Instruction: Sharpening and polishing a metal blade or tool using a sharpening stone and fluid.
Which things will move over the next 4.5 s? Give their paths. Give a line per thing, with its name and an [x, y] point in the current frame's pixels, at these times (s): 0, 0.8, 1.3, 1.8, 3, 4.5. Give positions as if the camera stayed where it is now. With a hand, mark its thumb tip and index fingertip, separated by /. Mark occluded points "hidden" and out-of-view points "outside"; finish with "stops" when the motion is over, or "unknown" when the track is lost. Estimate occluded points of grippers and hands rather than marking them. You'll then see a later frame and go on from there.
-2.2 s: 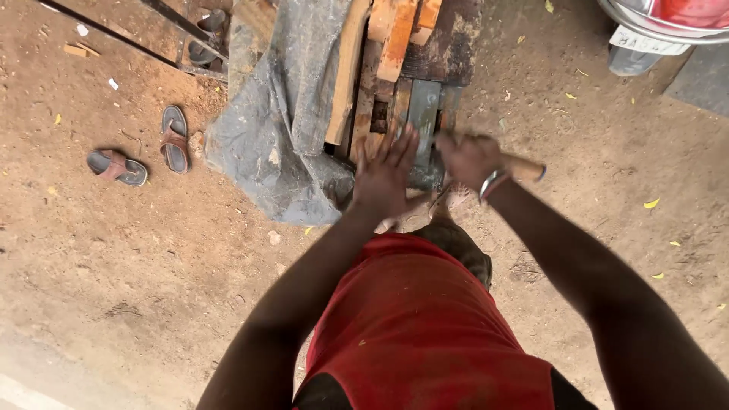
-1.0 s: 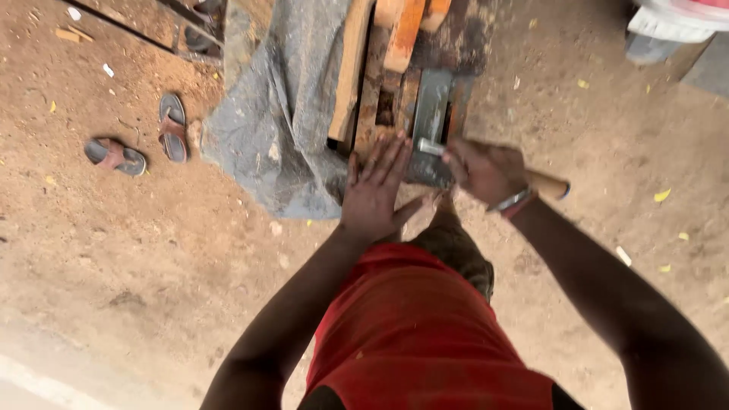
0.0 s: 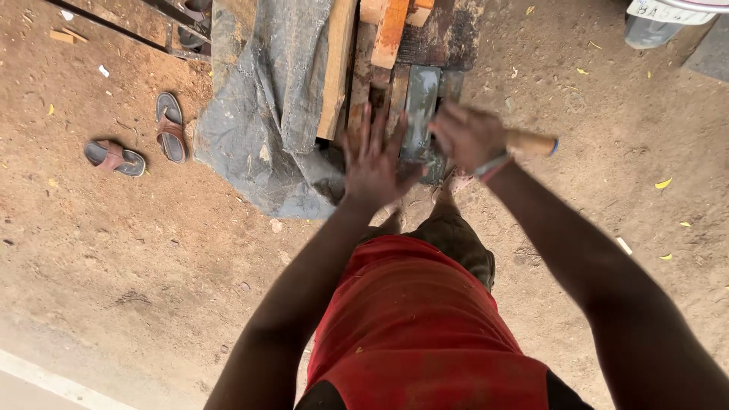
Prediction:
wooden-handled chisel: [484, 134] [486, 110] [480, 141] [479, 176] [473, 149] [474, 109]
left hand: [428, 172]/[404, 115] [434, 160]/[408, 94] [427, 185]/[406, 118] [431, 202]/[407, 142] [424, 189]/[397, 123] [425, 157]/[395, 90]
right hand: [424, 128]/[438, 128] [425, 106]/[428, 96] [428, 127]/[441, 127] [429, 152]/[439, 149] [418, 134]/[430, 135] [420, 99]/[431, 106]

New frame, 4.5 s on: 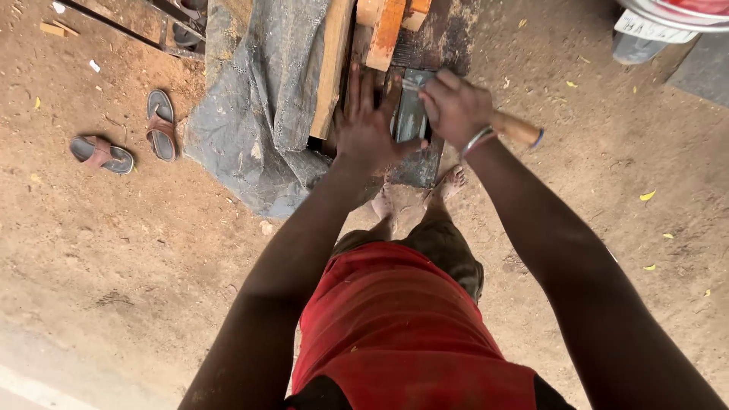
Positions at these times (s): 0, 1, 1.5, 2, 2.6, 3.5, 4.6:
wooden-handled chisel: [472, 112] [472, 166] [467, 179] [470, 176] [467, 113] [470, 124] [462, 163]
left hand: [422, 158]/[393, 89] [422, 203]/[403, 131] [419, 214]/[396, 142] [419, 215]/[396, 142] [417, 165]/[391, 97] [425, 170]/[395, 101] [417, 200]/[392, 130]
right hand: [418, 100]/[429, 107] [428, 140]/[435, 141] [421, 150]/[429, 151] [422, 163]/[418, 150] [413, 100]/[428, 107] [419, 108]/[432, 111] [414, 141]/[424, 144]

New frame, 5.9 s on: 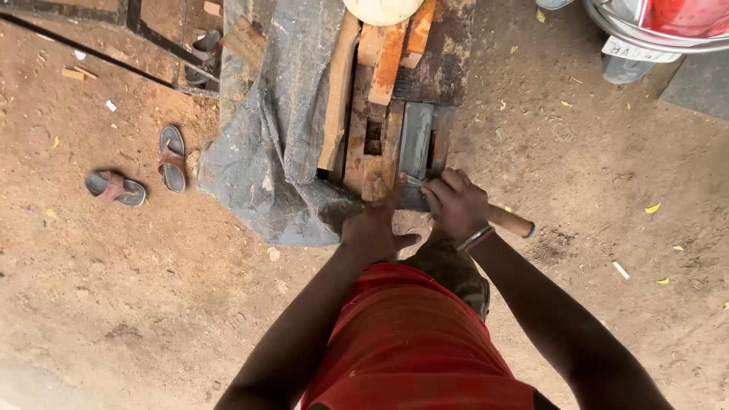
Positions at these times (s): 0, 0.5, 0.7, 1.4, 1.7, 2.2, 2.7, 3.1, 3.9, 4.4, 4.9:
wooden-handled chisel: [469, 205] [466, 180] [471, 144] [468, 181] [468, 189] [468, 205] [470, 201] [461, 204] [464, 159] [461, 183] [472, 209]
left hand: [423, 230]/[401, 160] [418, 213]/[395, 148] [423, 187]/[393, 121] [419, 220]/[396, 148] [420, 215]/[397, 142] [416, 229]/[395, 158] [420, 227]/[401, 155] [408, 232]/[387, 161] [412, 211]/[382, 132] [418, 219]/[384, 143] [423, 237]/[397, 159]
right hand: [423, 174]/[430, 175] [417, 162]/[425, 163] [416, 134]/[428, 132] [422, 162]/[429, 164] [423, 159]/[432, 158] [421, 171]/[428, 170] [424, 170]/[430, 172] [415, 172]/[422, 174] [412, 142]/[417, 142] [409, 157]/[417, 159] [424, 176]/[430, 178]

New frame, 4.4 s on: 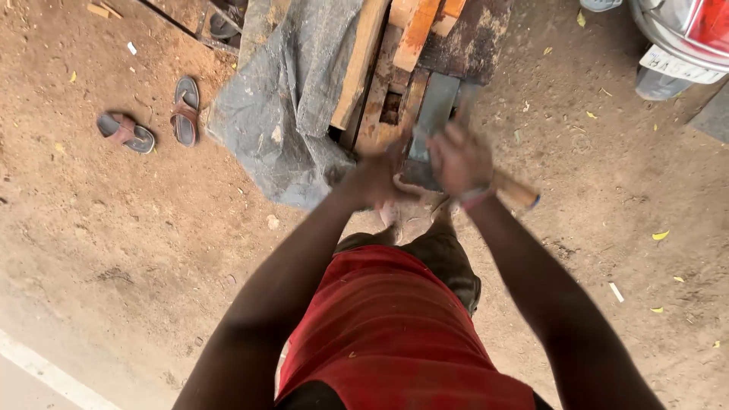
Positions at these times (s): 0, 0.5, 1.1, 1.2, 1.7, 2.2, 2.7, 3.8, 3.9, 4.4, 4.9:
wooden-handled chisel: [474, 167] [482, 195] [462, 254] [445, 253] [398, 312] [501, 348] [551, 322] [479, 268] [484, 260] [491, 253] [492, 255]
left hand: [427, 195]/[404, 117] [429, 216]/[414, 135] [389, 260]/[368, 194] [388, 231]/[378, 178] [377, 264]/[396, 240] [475, 311]/[487, 297] [500, 295]/[503, 284] [398, 214]/[400, 215] [401, 216]/[403, 216] [407, 213]/[405, 216] [408, 217]/[409, 217]
right hand: [426, 137]/[434, 140] [438, 157]/[443, 160] [415, 231]/[419, 227] [418, 221]/[420, 215] [426, 251]/[408, 223] [502, 283]/[482, 272] [499, 290]/[504, 274] [418, 238]/[417, 221] [420, 239]/[418, 222] [431, 233]/[432, 223] [428, 238]/[426, 223]

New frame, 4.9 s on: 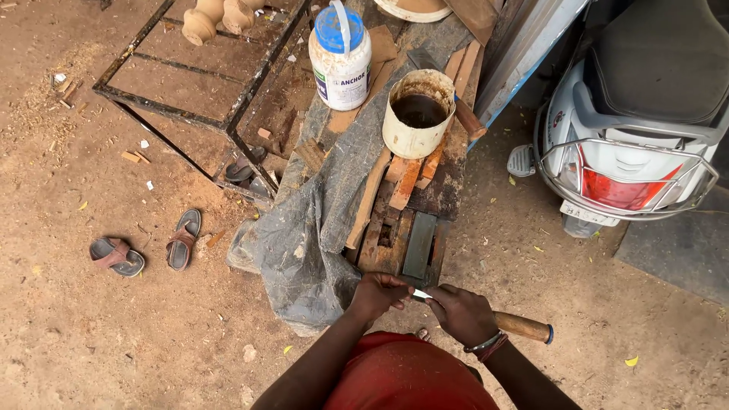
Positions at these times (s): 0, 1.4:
wooden-handled chisel: [483, 315] [485, 259]
left hand: [409, 289]/[409, 290] [452, 301]/[440, 271]
right hand: [429, 302]/[426, 290] [436, 259]/[445, 262]

